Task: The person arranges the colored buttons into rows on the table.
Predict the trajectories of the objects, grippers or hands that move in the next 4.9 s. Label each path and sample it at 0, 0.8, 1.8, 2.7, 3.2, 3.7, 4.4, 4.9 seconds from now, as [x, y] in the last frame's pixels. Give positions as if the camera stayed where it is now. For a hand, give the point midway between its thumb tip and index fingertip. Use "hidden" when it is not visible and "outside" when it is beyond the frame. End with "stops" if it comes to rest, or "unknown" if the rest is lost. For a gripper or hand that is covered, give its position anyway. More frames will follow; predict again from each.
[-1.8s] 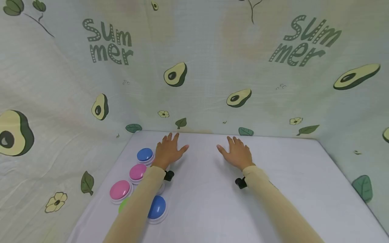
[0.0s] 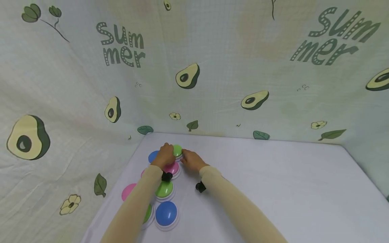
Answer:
green button with white base: [176, 151] [180, 152] [195, 153] [222, 158] [229, 160] stops
left hand: [172, 156] [176, 157] [192, 156] [219, 161] [226, 164] stops
right hand: [181, 157] [184, 155] [199, 156] [227, 162] [234, 164] stops

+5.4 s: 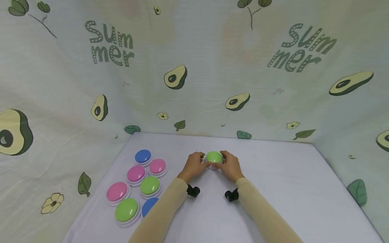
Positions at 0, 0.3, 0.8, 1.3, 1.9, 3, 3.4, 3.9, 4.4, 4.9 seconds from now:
pink button with white base: [158, 167] [158, 167] [158, 167] [158, 167] [160, 165] [169, 166] [174, 164] [185, 160] [200, 155] [218, 152]
left hand: [209, 160] [202, 159] [177, 159] [160, 166] [159, 171] [166, 169] [171, 167] [181, 162] [198, 158] [215, 155]
right hand: [219, 159] [212, 156] [188, 159] [170, 164] [166, 167] [172, 168] [177, 166] [188, 161] [204, 157] [223, 154]

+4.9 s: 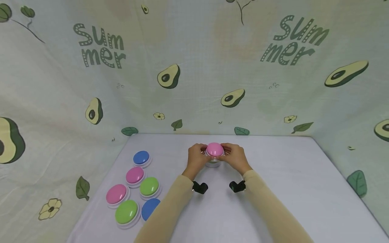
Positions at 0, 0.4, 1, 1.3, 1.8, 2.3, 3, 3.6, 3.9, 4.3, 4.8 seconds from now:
pink button with white base: [215, 151] [226, 152] [235, 155] [236, 157] stops
left hand: [212, 153] [223, 155] [233, 158] [235, 160] [235, 163] [235, 164] [237, 163] [228, 161] [212, 165] [184, 174] [148, 185]
right hand: [220, 152] [232, 153] [242, 157] [243, 159] [243, 160] [243, 160] [243, 160] [237, 155] [217, 159] [188, 167] [161, 180]

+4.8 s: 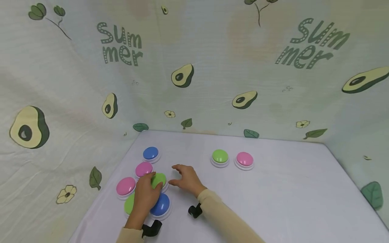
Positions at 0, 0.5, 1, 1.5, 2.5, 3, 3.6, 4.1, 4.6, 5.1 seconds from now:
green button with white base: [159, 182] [157, 182] [157, 182] [159, 181] [196, 164] [219, 160] [249, 158] [264, 159] [275, 159] [273, 162]
left hand: [157, 180] [149, 188] [151, 189] [154, 188] [192, 169] [216, 165] [244, 162] [260, 163] [271, 165] [271, 170]
right hand: [170, 177] [163, 183] [162, 185] [162, 184] [200, 167] [222, 164] [254, 162] [270, 163] [282, 164] [280, 167]

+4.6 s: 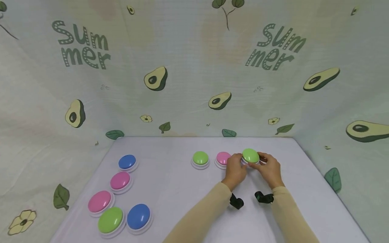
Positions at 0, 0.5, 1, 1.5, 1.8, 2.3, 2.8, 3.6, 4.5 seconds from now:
left hand: [247, 162] [248, 166] [247, 167] [248, 167] [249, 167] [244, 169] [215, 186] [143, 219] [132, 228]
right hand: [257, 160] [255, 163] [255, 163] [255, 162] [255, 162] [250, 164] [216, 179] [149, 214] [142, 220]

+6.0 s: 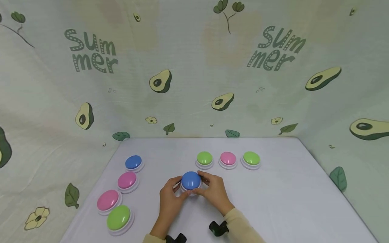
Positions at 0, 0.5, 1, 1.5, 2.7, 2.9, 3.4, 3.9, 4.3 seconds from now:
blue button with white base: [191, 182] [219, 171] [246, 165] [260, 162] [275, 161] stops
left hand: [187, 186] [216, 175] [244, 168] [257, 165] [277, 171] [277, 170] [277, 170] [276, 170] [270, 169]
right hand: [195, 184] [225, 175] [255, 168] [269, 167] [284, 165] [284, 165] [284, 164] [285, 164] [280, 163]

